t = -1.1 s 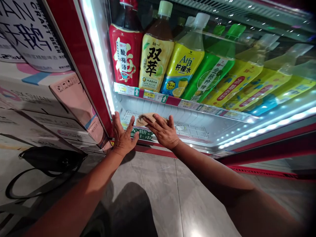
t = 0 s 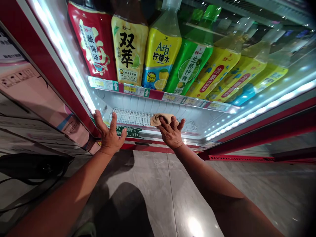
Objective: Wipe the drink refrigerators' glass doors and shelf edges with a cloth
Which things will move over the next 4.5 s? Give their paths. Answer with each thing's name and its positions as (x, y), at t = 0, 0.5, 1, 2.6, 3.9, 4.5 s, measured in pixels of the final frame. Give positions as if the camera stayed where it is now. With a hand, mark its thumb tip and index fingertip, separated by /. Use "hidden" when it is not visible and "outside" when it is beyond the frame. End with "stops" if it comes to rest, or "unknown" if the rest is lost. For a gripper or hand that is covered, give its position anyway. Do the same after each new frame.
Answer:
beige cleaning cloth: (162, 120) (183, 122) (202, 119) hidden (201, 117) (192, 105)
left hand: (125, 130)/(116, 113) (124, 130)/(115, 112) (125, 131)/(115, 112) (127, 129)/(114, 112) (128, 128)/(118, 112) (128, 129)/(122, 112)
right hand: (161, 126)/(156, 123) (173, 127)/(172, 124) (182, 125)/(188, 118) unknown

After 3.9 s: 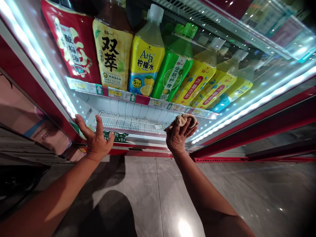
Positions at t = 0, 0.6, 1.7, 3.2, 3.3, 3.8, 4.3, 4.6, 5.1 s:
beige cleaning cloth: (185, 122) (177, 111) (140, 107) (68, 101) (70, 110) (42, 92) (42, 78) (65, 82) (111, 96)
left hand: (113, 134)/(100, 117) (114, 134)/(105, 117) (105, 133)/(103, 118) (91, 130)/(58, 114) (91, 131)/(57, 115) (85, 130)/(51, 111) (87, 126)/(58, 103) (88, 125)/(59, 101) (90, 125)/(79, 102)
right hand: (171, 127)/(178, 116) (159, 125)/(161, 115) (133, 123)/(129, 116) (80, 120)/(63, 110) (78, 122)/(61, 114) (64, 110)/(37, 100) (65, 100)/(38, 86) (83, 106)/(60, 92) (119, 113)/(101, 105)

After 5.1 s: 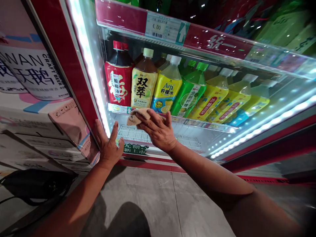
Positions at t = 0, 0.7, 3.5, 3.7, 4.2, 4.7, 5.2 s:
beige cleaning cloth: (140, 117) (167, 119) (207, 124) (201, 120) (193, 123) (189, 115) (176, 121)
right hand: (146, 129)/(134, 124) (166, 132)/(159, 126) (190, 132)/(195, 120) (188, 130)/(191, 119) (181, 132)/(180, 124) (176, 129)/(173, 122) (171, 129)/(166, 124)

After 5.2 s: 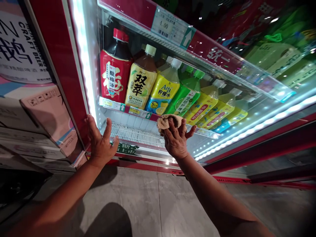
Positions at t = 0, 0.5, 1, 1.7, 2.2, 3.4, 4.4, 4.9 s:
beige cleaning cloth: (169, 122) (166, 106) (141, 114) (103, 99) (87, 98) (129, 94) (169, 121) (205, 118)
left hand: (117, 138)/(109, 117) (117, 138)/(110, 117) (116, 137)/(110, 118) (114, 137)/(108, 118) (111, 138)/(107, 122) (108, 122)/(93, 96) (114, 122)/(101, 98) (114, 124)/(99, 98)
right hand: (163, 130)/(159, 125) (156, 124)/(152, 116) (142, 124)/(134, 116) (115, 115)/(101, 103) (99, 112)/(81, 103) (134, 114)/(120, 105) (168, 129)/(163, 122) (187, 127)/(187, 118)

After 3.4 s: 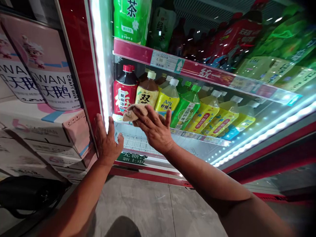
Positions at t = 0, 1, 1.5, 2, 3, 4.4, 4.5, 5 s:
beige cleaning cloth: (136, 112) (173, 131) (207, 127) (220, 124) (242, 144) (241, 123) (229, 130) (227, 113)
left hand: (120, 135)/(109, 116) (124, 135)/(115, 118) (125, 137)/(113, 117) (126, 137)/(113, 117) (128, 138)/(115, 117) stops
right hand: (141, 128)/(129, 121) (173, 139)/(167, 133) (191, 137)/(189, 127) (200, 137)/(202, 126) (220, 146)/(228, 135) (221, 136)/(222, 124) (216, 136)/(216, 126) (203, 129)/(202, 118)

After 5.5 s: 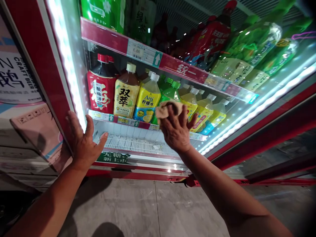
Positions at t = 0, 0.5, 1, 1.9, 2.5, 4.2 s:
beige cleaning cloth: (169, 110) (156, 114) (136, 97) (88, 98) (58, 77) (54, 51)
left hand: (107, 135)/(90, 114) (106, 135)/(89, 115) (104, 135)/(89, 115) (103, 136)/(90, 115) (103, 136)/(92, 116) (99, 138)/(89, 127)
right hand: (165, 124)/(162, 115) (152, 124)/(147, 117) (135, 117)/(128, 107) (101, 110)/(79, 100) (83, 103)/(57, 91) (88, 91)/(63, 67)

